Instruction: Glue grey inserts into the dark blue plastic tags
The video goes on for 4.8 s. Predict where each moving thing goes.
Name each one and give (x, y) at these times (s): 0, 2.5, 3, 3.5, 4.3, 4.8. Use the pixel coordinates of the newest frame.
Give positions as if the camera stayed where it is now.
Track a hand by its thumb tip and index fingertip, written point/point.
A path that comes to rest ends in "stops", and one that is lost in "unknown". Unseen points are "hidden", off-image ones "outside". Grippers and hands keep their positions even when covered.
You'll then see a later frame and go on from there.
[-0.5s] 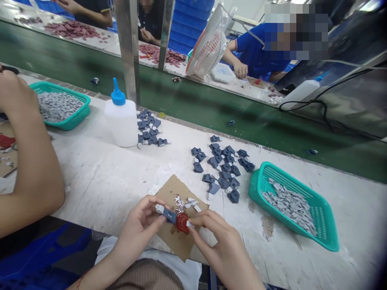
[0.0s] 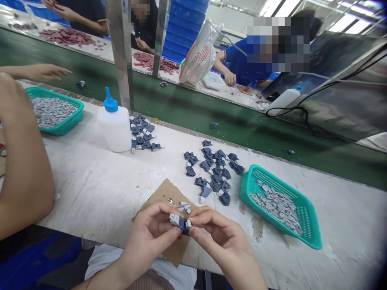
dark blue plastic tag: (181, 223) (232, 111) (232, 111) (232, 111) hidden hidden
dark blue plastic tag: hidden (267, 140) (253, 151) (248, 146) (155, 193) (146, 201)
left hand: (182, 225)/(179, 218) (248, 132)/(245, 128) (254, 155)/(253, 152) (257, 150)/(255, 149) (168, 187)/(169, 187) (160, 193)/(161, 193)

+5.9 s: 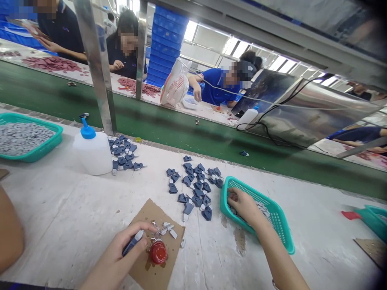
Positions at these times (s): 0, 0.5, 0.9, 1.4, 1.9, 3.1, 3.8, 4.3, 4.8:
dark blue plastic tag: (132, 242) (133, 246) (134, 249) (158, 245) (151, 245) (108, 261) (117, 250) (131, 247) (140, 248)
small grey insert: hidden hidden hidden (235, 198) hidden (158, 255) (157, 252) (158, 250) (151, 250)
left hand: (150, 232)/(155, 231) (149, 233)/(156, 234) (150, 236)/(156, 237) (177, 234)/(181, 240) (177, 240)/(175, 245) (116, 248)/(129, 227) (121, 244)/(129, 225) (133, 244)/(132, 239) (144, 249)/(141, 243)
right hand: (223, 195)/(224, 192) (224, 196)/(226, 196) (224, 196)/(225, 194) (233, 200)/(230, 193) (180, 249)/(178, 240) (164, 255)/(157, 252) (160, 252)/(156, 256) (162, 251)/(156, 255) (154, 250)/(150, 250)

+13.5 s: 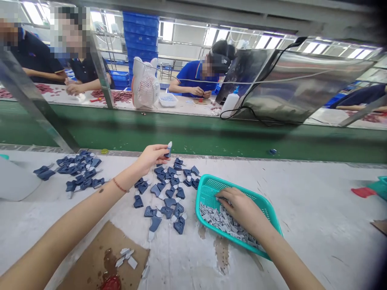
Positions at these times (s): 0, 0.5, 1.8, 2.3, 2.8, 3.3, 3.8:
dark blue plastic tag: (168, 151) (88, 215) outside outside outside outside outside
small grey insert: hidden hidden hidden (102, 282) outside outside outside
left hand: (170, 149)/(171, 148) (100, 208)/(107, 204) (44, 276)/(63, 256) outside/(55, 281) outside/(54, 289) outside outside
right hand: (220, 198)/(215, 198) (210, 192)/(214, 199) (203, 196)/(204, 199) (106, 281)/(103, 288) outside outside outside

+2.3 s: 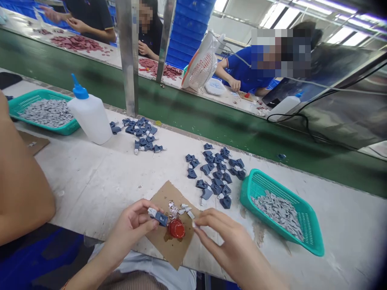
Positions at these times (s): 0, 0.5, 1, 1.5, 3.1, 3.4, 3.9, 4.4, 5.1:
dark blue plastic tag: (160, 217) (158, 222) (171, 225) (168, 224) (204, 109) (207, 110) stops
small grey insert: (194, 224) (180, 229) (181, 226) (175, 226) hidden hidden hidden hidden hidden
dark blue plastic tag: hidden hidden hidden hidden (249, 137) (249, 137) (239, 133) (243, 141) (199, 191)
left hand: (161, 216)/(158, 212) (161, 222)/(158, 217) (172, 228)/(168, 221) (173, 228)/(169, 222) (183, 111)/(180, 109) (203, 120)/(201, 117) (233, 136)/(232, 133) (217, 139)/(215, 142) (186, 182)/(181, 181)
right hand: (200, 224)/(195, 228) (186, 230)/(185, 240) (185, 226)/(181, 231) (179, 226)/(175, 230) unknown

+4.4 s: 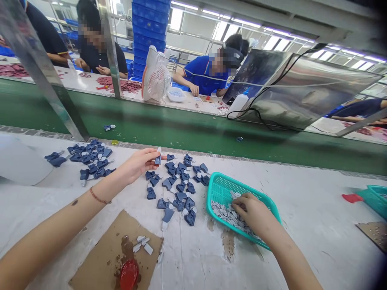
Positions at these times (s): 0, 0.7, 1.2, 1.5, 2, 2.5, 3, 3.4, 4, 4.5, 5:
dark blue plastic tag: (158, 158) (91, 240) (79, 280) outside outside outside outside (61, 286) (68, 287) (67, 287) outside
small grey insert: hidden hidden (217, 195) (202, 221) (188, 246) (186, 243) (187, 241) (181, 244) (116, 276) (97, 281) (93, 288)
left hand: (161, 152)/(161, 154) (115, 214)/(120, 210) (109, 244)/(122, 237) (108, 254)/(121, 246) (99, 265)/(110, 258) (89, 267)/(101, 258) (88, 265)/(100, 259) (85, 265)/(97, 257) (88, 278)/(97, 268) (90, 281)/(93, 273) (89, 285)/(88, 277)
right hand: (233, 202)/(231, 208) (221, 197)/(216, 195) (215, 196)/(217, 196) (203, 224)/(204, 225) (196, 256)/(188, 250) (189, 247)/(188, 245) (189, 241)/(190, 235) (180, 247)/(184, 245) (122, 275)/(115, 288) (102, 279)/(97, 285) (98, 280)/(96, 270)

